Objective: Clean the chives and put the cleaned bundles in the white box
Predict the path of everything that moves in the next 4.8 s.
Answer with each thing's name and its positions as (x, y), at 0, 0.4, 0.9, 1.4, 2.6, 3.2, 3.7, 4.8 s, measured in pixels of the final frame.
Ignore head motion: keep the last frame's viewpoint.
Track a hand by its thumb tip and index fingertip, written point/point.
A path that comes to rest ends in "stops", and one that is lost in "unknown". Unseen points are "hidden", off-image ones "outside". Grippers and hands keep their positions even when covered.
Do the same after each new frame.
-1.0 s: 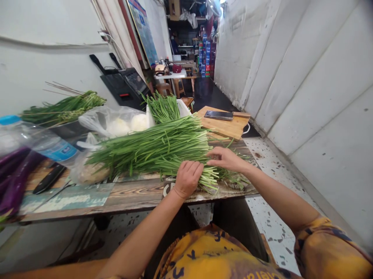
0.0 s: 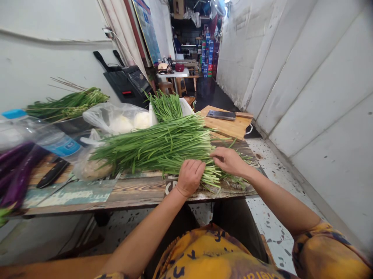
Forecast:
right hand: (213, 159)/(209, 160) (216, 150)/(219, 154) (205, 148)/(206, 148) (215, 161)/(211, 162) (209, 160)/(208, 161) (221, 152)/(228, 159) (210, 152)/(212, 153) (209, 163)/(207, 162)

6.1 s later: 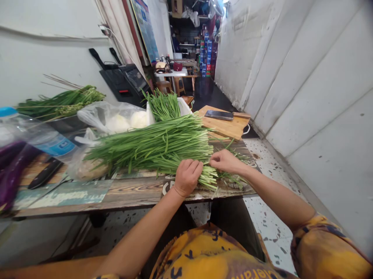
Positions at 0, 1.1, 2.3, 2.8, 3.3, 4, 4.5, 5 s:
right hand: (211, 163)/(213, 168) (204, 151)/(207, 152) (208, 153)/(208, 159) (208, 159)/(207, 162) (215, 148)/(218, 149) (204, 152)/(207, 150) (209, 159)/(209, 160) (206, 156)/(206, 160)

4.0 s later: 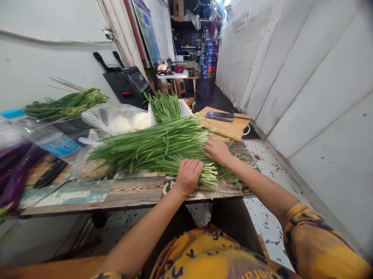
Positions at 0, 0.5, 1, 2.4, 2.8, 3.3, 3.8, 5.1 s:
right hand: (204, 153)/(206, 151) (208, 160)/(208, 161) (205, 158)/(205, 161) (205, 163)/(204, 165) (216, 146)/(217, 150) (207, 150)/(206, 149) (204, 150)/(205, 151) (204, 150)/(205, 151)

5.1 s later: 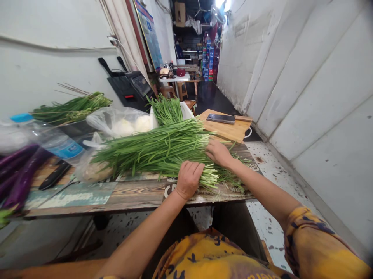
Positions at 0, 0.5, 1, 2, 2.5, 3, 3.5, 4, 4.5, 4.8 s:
right hand: (205, 152)/(207, 153) (213, 164)/(211, 167) (206, 162)/(212, 169) (217, 169)/(211, 169) (210, 163)/(212, 169) (212, 155)/(224, 163) (204, 167)/(210, 171) (203, 161)/(216, 167) (206, 163)/(205, 164) (209, 166)/(206, 168)

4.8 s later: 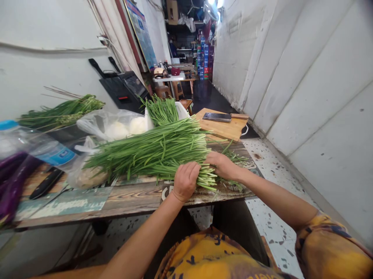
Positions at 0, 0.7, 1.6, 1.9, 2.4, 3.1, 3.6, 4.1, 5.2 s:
small bundle of cleaned chives: (173, 170) (170, 171) (176, 163) (177, 158) (158, 140) outside (164, 80) (164, 109) hidden
left hand: (197, 172)/(203, 164) (194, 174)/(199, 167) (193, 162)/(197, 156) (195, 155)/(198, 150) (156, 117)/(154, 121) outside (166, 61)/(168, 58) (176, 127)/(184, 125) unknown
right hand: (207, 165)/(203, 168) (202, 174)/(199, 176) (208, 156)/(206, 158) (203, 157)/(202, 153) (200, 163)/(198, 163) (198, 164)/(199, 166) (200, 169)/(200, 171) (200, 168)/(200, 171) (205, 158)/(200, 160)

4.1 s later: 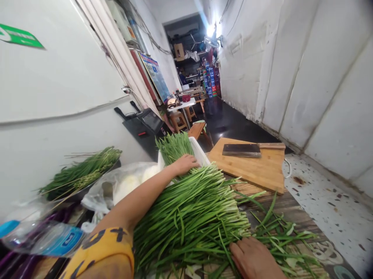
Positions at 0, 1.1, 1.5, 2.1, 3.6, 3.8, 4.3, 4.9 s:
right hand: (234, 250)/(236, 258) (244, 255)/(236, 256) (245, 251)/(237, 255) (244, 259)/(236, 263) (190, 150)/(196, 153) (191, 154)/(198, 152) (245, 206)/(245, 203) outside/(249, 274)

